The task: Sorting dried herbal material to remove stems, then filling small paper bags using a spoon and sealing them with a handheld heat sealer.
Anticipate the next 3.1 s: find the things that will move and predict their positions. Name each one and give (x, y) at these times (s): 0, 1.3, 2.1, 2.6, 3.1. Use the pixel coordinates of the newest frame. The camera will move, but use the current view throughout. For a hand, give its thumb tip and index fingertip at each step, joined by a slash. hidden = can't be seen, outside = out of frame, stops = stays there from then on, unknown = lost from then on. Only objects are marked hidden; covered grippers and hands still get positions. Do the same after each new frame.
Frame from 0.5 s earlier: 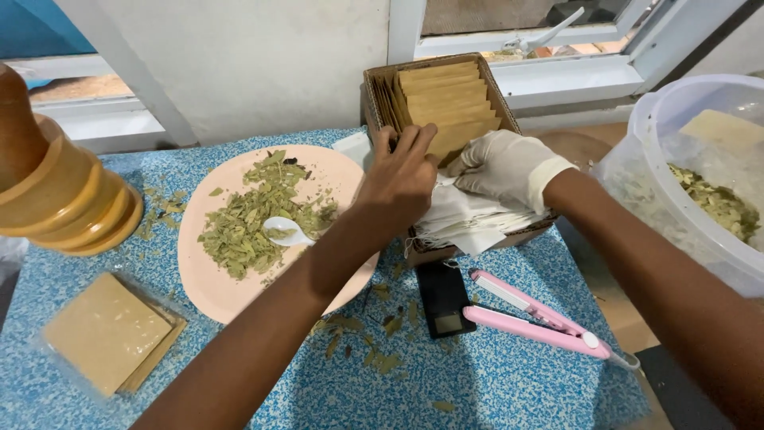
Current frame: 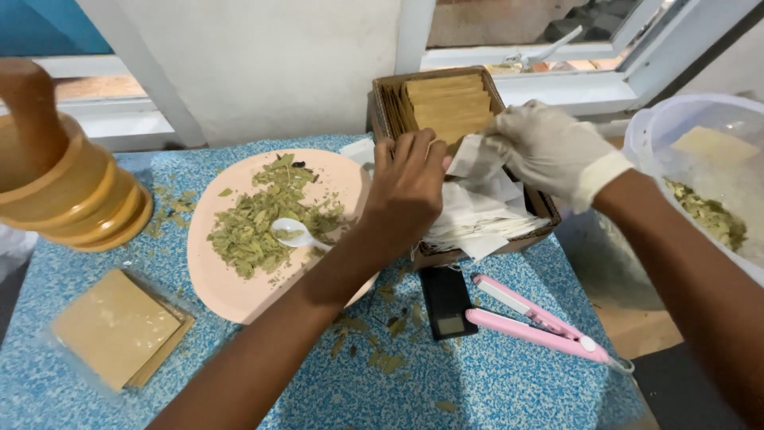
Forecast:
small white paper tea bag: (474, 159) (341, 312) (335, 315) stops
left hand: (447, 159)/(443, 152) (328, 297)/(329, 268) (328, 304)/(329, 301) (334, 312)/(333, 300) (323, 298)/(330, 291)
right hand: (498, 145)/(495, 149) (344, 299)/(339, 288) (338, 311)/(332, 296) (332, 322)/(319, 291) (348, 306)/(344, 290)

